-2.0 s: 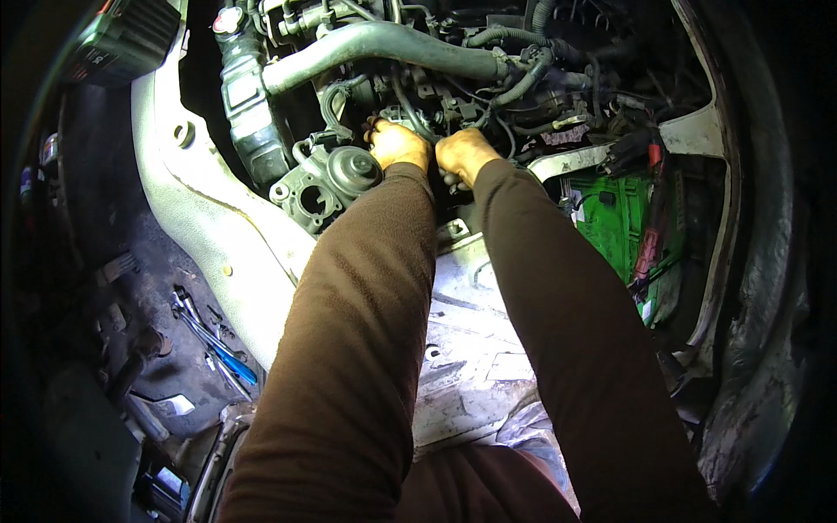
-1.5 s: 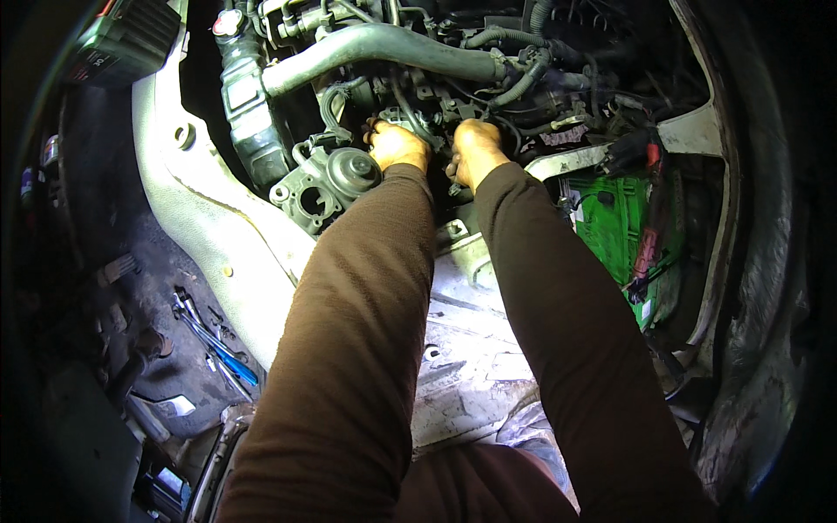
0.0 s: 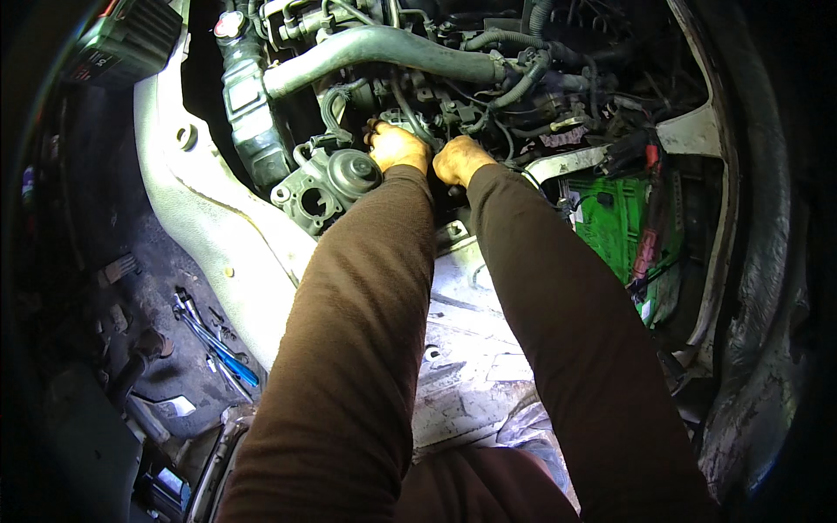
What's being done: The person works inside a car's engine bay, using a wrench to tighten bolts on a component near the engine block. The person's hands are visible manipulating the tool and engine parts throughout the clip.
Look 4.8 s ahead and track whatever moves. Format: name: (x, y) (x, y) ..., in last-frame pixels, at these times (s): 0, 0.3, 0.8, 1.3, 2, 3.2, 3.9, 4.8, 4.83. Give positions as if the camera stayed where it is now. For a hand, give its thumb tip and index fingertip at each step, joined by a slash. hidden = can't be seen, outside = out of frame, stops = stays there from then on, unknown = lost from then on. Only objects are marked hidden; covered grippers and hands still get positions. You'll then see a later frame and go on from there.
right hand: (441, 165)/(449, 172) (451, 134)/(447, 134) (446, 150)/(453, 155) (448, 164)/(453, 165) (452, 169)/(458, 166) (454, 146)/(461, 146) (445, 161)/(443, 166) (448, 168)/(451, 169) (448, 170)/(451, 170)

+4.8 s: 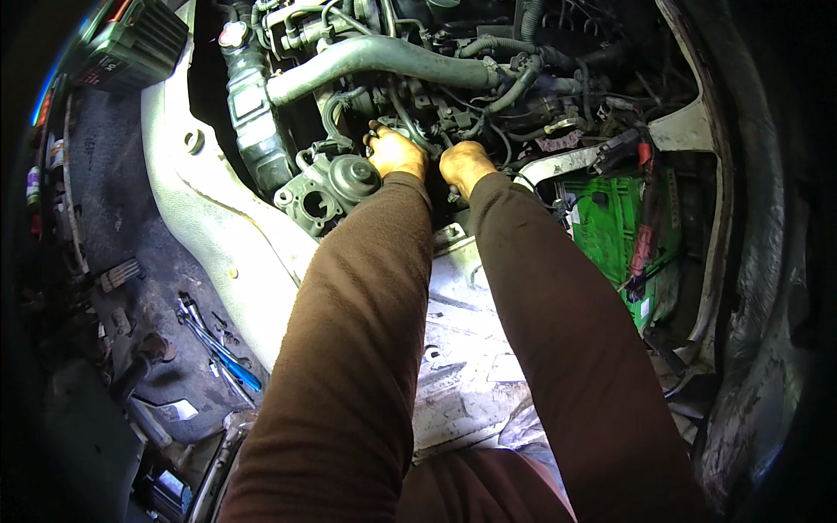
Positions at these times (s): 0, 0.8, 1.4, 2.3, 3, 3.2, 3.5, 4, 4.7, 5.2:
right hand: (449, 172)/(452, 172) (444, 149)/(448, 152) (456, 132)/(452, 135) (458, 129)/(453, 132) (439, 151)/(432, 162) (461, 128)/(455, 128) (447, 166)/(449, 167) (446, 169)/(448, 168) (437, 169)/(441, 171) (442, 155)/(441, 166)

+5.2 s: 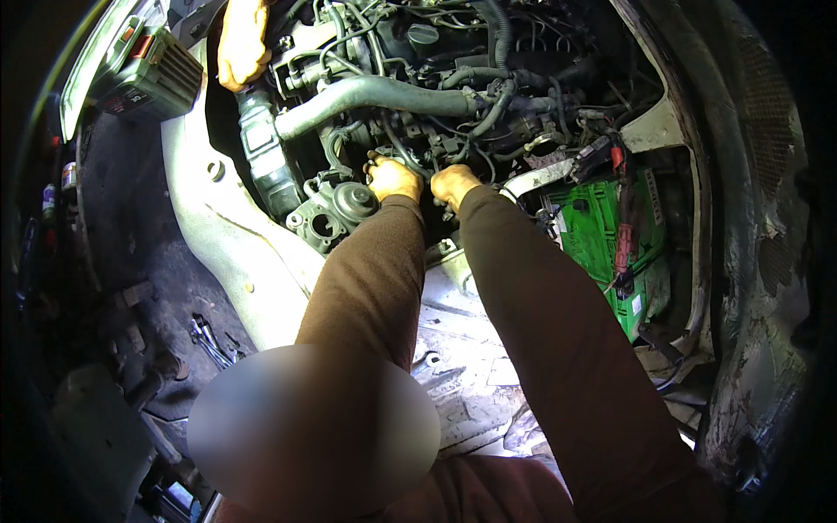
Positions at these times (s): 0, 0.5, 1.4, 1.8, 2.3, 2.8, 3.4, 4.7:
right hand: (433, 183)/(433, 193) (441, 170)/(437, 176) (449, 159)/(441, 159) (428, 195)/(434, 193) (441, 163)/(435, 163) (442, 193)/(444, 197) (444, 171)/(447, 177) (433, 193)/(437, 194)

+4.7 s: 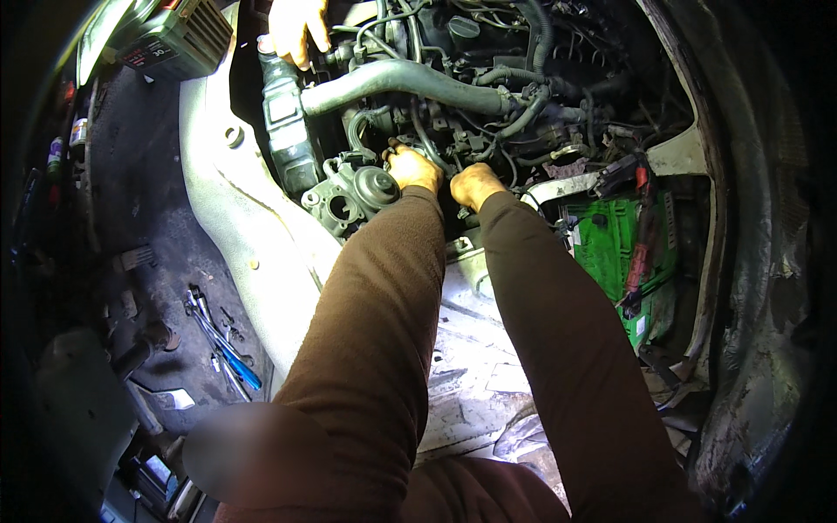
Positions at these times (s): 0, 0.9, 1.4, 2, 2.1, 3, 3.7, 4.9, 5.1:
metal wrench: (458, 163) (467, 163) (468, 162) (460, 160) (470, 157) (477, 162) (474, 160) (486, 151) (476, 154)
left hand: (429, 164)/(387, 140) (437, 160)/(408, 145) (438, 165)/(404, 146) (425, 162)/(401, 146) (432, 159)/(407, 142) (436, 157)/(406, 131) (432, 158)/(402, 139) stops
right hand: (463, 186)/(466, 189) (466, 176)/(465, 185) (467, 184)/(473, 189) (458, 176)/(456, 189) (474, 160)/(469, 166) (470, 186)/(481, 187) (477, 166)/(470, 179) (492, 151)/(487, 158) (481, 164)/(494, 166)

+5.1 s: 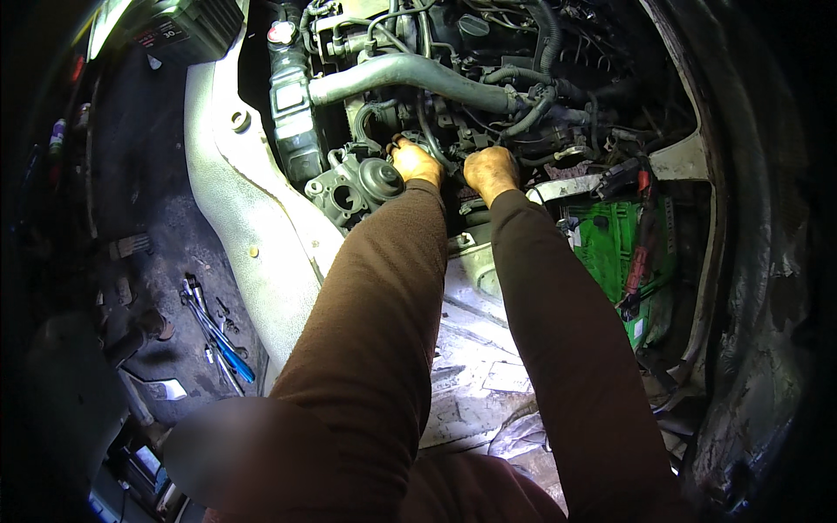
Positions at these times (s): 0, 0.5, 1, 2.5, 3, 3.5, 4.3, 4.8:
right hand: (472, 164)/(484, 166) (467, 180)/(480, 179) (467, 182)/(479, 182) (458, 179)/(456, 182) (464, 180)/(474, 180) (473, 158)/(473, 160) (468, 191)/(475, 185) (466, 194)/(471, 190)

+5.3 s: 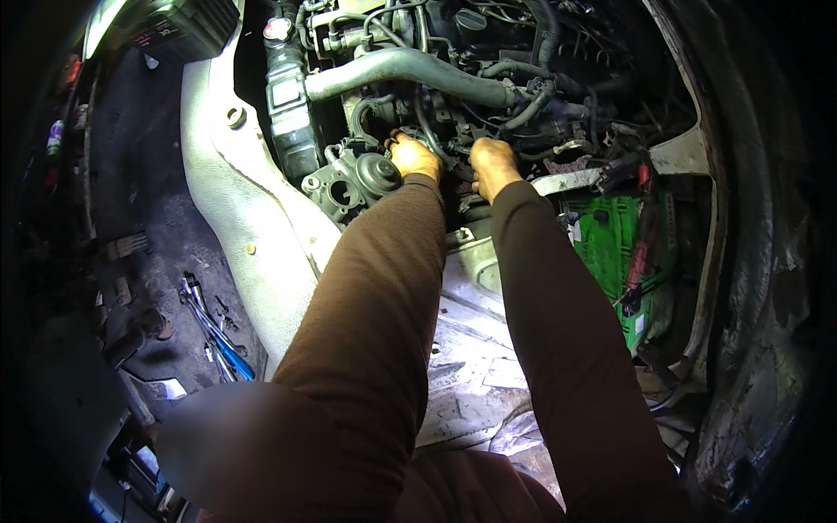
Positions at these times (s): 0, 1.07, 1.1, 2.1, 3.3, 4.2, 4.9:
right hand: (477, 146)/(474, 155) (465, 187)/(471, 182) (464, 188)/(470, 183) (468, 177)/(475, 178) (473, 156)/(465, 159) (466, 161)/(474, 166) (457, 186)/(463, 198)

